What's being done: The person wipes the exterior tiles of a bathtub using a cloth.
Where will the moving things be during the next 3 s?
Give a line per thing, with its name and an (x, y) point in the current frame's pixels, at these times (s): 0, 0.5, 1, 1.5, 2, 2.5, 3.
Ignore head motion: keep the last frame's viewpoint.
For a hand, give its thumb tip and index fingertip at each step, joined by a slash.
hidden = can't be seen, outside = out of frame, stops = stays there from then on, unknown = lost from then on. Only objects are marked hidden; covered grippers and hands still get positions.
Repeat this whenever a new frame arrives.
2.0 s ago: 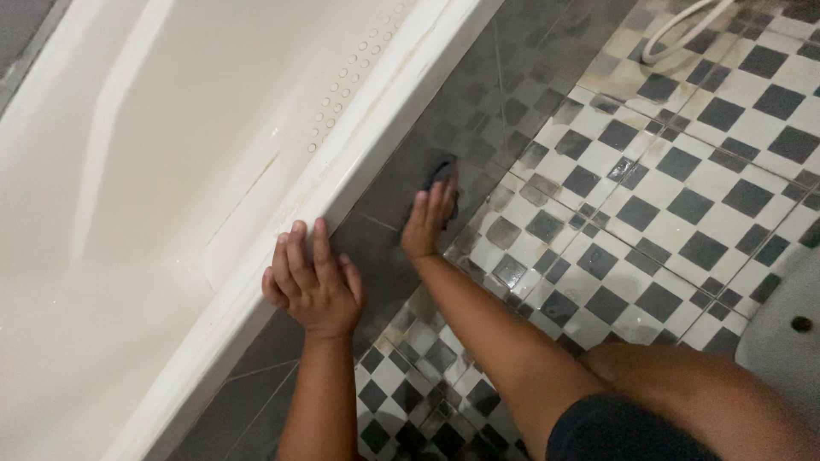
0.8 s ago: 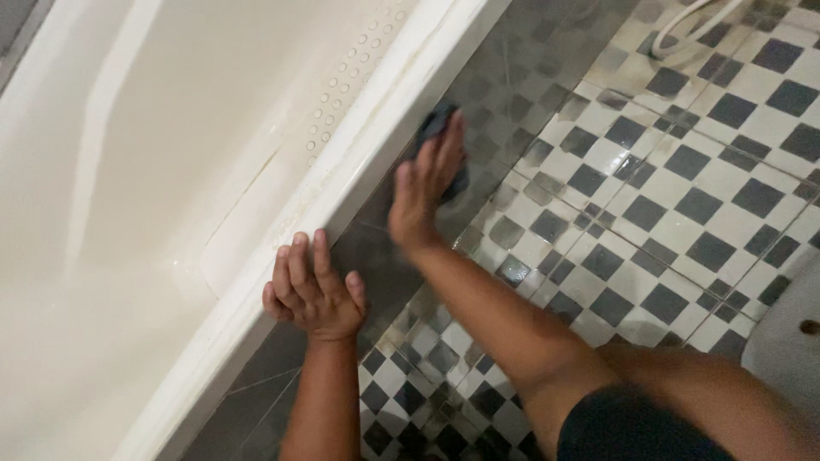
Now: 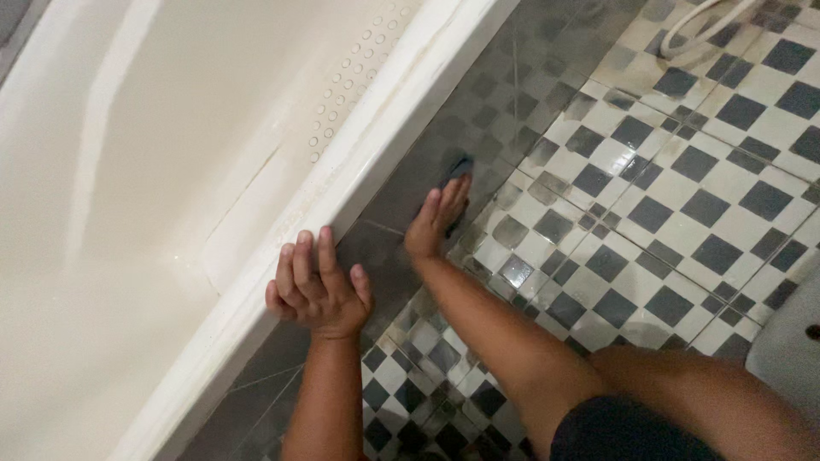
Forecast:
dark grey cloth: (456, 187) (497, 119) (435, 222) (493, 168) (480, 216) (403, 151) (209, 357)
left hand: (353, 265)/(322, 228) (355, 256)/(322, 225) (347, 262)/(316, 231) (353, 255)/(322, 226) (344, 265)/(325, 231) (196, 412)/(144, 388) (205, 422)/(146, 393)
right hand: (435, 193)/(463, 176) (483, 121)/(505, 104) (452, 197)/(459, 194) (521, 138)/(497, 132) (506, 193)/(487, 189) (414, 183)/(429, 104) (228, 388)/(185, 380)

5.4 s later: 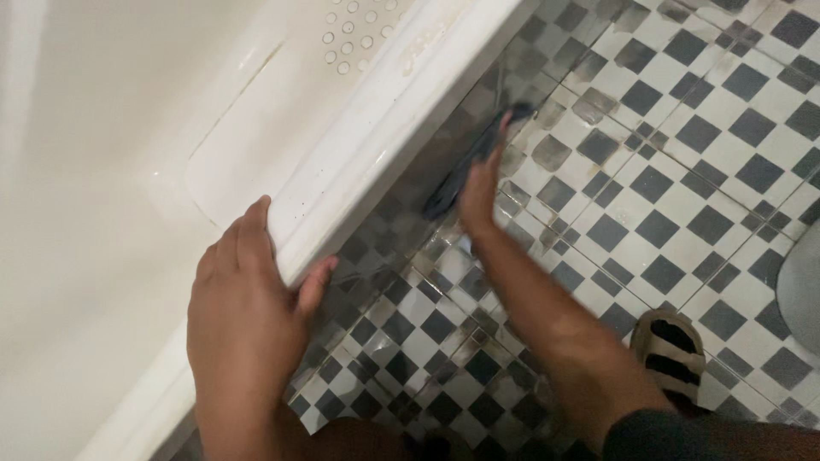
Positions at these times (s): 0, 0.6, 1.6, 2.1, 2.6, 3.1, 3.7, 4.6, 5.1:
dark grey cloth: (471, 161) (459, 174) (395, 258) (450, 196) (497, 143) (459, 192) (439, 206) (455, 144) (468, 95)
left hand: (338, 262)/(256, 204) (345, 259)/(264, 204) (346, 255)/(261, 201) (347, 257)/(263, 203) (349, 258)/(267, 201) (343, 263)/(261, 209) (342, 260)/(259, 205) (321, 252)/(245, 209) (269, 248)/(242, 210)
right hand: (482, 159)/(505, 122) (476, 157)/(495, 138) (415, 227)/(428, 213) (479, 168)/(479, 164) (533, 115)/(506, 107) (489, 152)/(468, 147) (465, 183)/(472, 173) (434, 179)/(463, 142) (446, 122)/(473, 75)

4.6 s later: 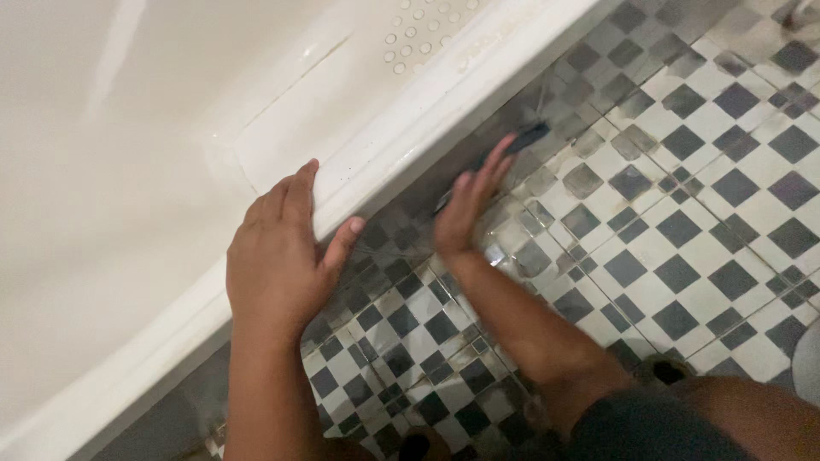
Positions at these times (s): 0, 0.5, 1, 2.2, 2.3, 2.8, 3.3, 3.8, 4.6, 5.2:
dark grey cloth: (497, 154) (522, 107) (516, 93) (519, 117) (552, 105) (518, 126) (399, 225) (384, 237) (401, 203) (383, 217)
left hand: (363, 218)/(305, 166) (321, 204)/(303, 167) (288, 225)/(291, 182) (278, 242)/(288, 203) (280, 243)/(290, 204) (279, 240)/(288, 201) (284, 238)/(290, 199) (292, 235)/(295, 194) (301, 228)/(305, 187) (305, 227)/(309, 183)
right hand: (470, 182)/(504, 154) (497, 129)/(531, 90) (500, 108)/(540, 49) (501, 135)/(547, 82) (534, 104)/(591, 58) (501, 148)/(536, 102) (406, 238)/(394, 212) (380, 262)/(373, 224) (400, 223)/(388, 200) (391, 238)/(372, 223)

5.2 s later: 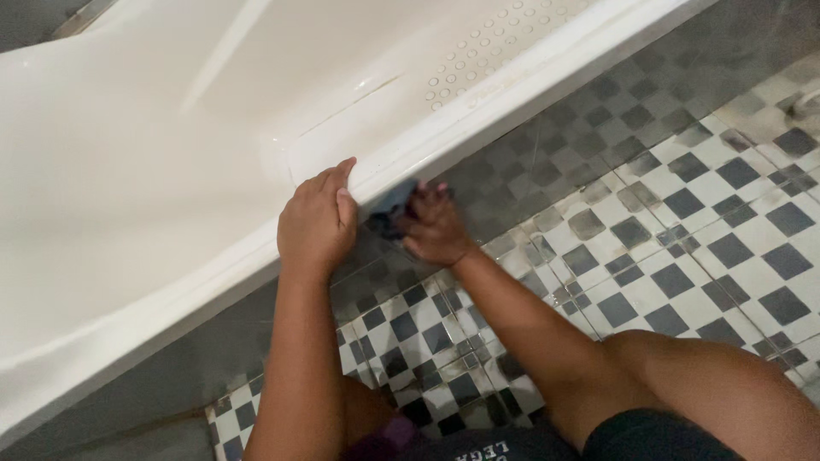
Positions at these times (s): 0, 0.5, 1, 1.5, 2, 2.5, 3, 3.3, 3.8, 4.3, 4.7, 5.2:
dark grey cloth: (400, 210) (410, 199) (514, 122) (571, 98) (427, 231) (465, 207) (502, 220) (557, 149) (504, 221) (442, 262) (516, 205) (515, 192)
left hand: (340, 192)/(348, 162) (340, 187)/(347, 156) (342, 189)/(347, 159) (337, 190)/(339, 159) (340, 210)/(318, 169) (338, 232)/(313, 176) (345, 224)/(323, 173) (345, 217)/(322, 168) (353, 218)/(332, 169) (359, 215)/(339, 165) (354, 216)/(334, 168) (352, 216)/(334, 170)
right hand: (403, 230)/(389, 212) (392, 232)/(392, 195) (492, 148)/(524, 110) (552, 117)/(597, 73) (413, 260)/(402, 242) (431, 228)/(468, 202) (516, 208)/(516, 204) (554, 148)/(577, 133) (538, 200)/(519, 190) (465, 235)/(447, 224) (532, 197)/(531, 194) (542, 171)/(529, 154)

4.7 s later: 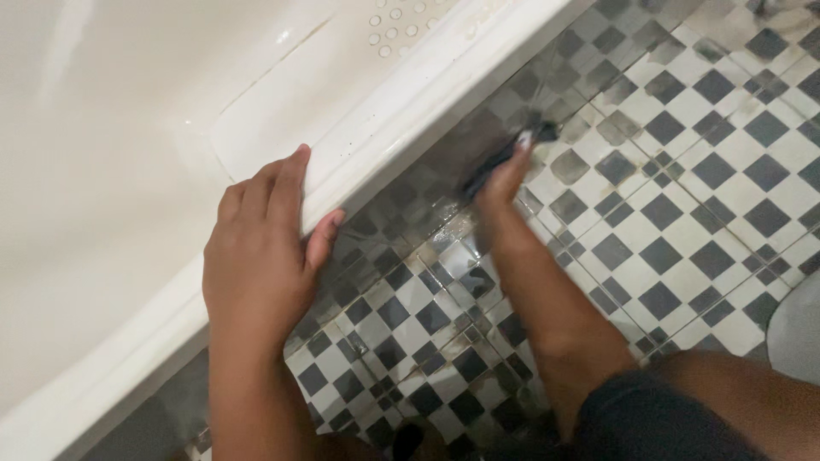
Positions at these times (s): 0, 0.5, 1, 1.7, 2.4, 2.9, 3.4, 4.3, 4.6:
dark grey cloth: (504, 158) (512, 143) (466, 187) (526, 97) (434, 187) (385, 227) (460, 166) (445, 315) (449, 312)
left hand: (342, 212)/(300, 150) (338, 213)/(300, 153) (337, 212)/(298, 154) (341, 215)/(300, 158) (339, 213)/(300, 158) (338, 215)/(298, 158) (333, 223)/(290, 164) (410, 285)/(477, 290) (460, 323)/(484, 309)
right hand: (523, 146)/(518, 142) (543, 113)/(522, 94) (452, 193)/(486, 163) (506, 123)/(561, 85) (457, 188)/(435, 175) (358, 257)/(357, 255) (454, 163)/(467, 147) (458, 381)/(442, 371) (447, 300)/(435, 285)

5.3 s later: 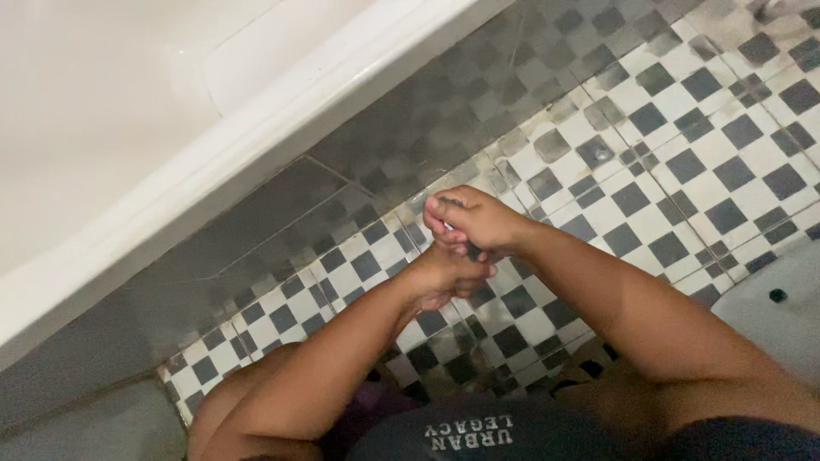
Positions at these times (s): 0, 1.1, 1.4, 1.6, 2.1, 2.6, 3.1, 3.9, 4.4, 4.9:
dark grey cloth: (466, 248) (500, 180) (458, 199) (440, 206) (452, 186) (432, 186) (423, 196) (478, 50) (534, 62) (404, 110)
left hand: (494, 272)/(483, 258) (511, 207)/(510, 192) (430, 185)/(455, 168) (418, 202)/(442, 153) (435, 197)/(431, 175) (431, 201)/(413, 181) (409, 204)/(403, 164) (261, 127)/(235, 105) (262, 115)/(241, 97) (255, 107)/(237, 98)
right hand: (426, 204)/(440, 234) (504, 150)/(496, 162) (492, 157)/(483, 161) (455, 180)/(450, 154) (454, 168)/(445, 142) (459, 173)/(434, 140) (446, 197)/(445, 180) (454, 70)/(511, 12) (521, 62)/(565, 48) (384, 139)/(410, 92)

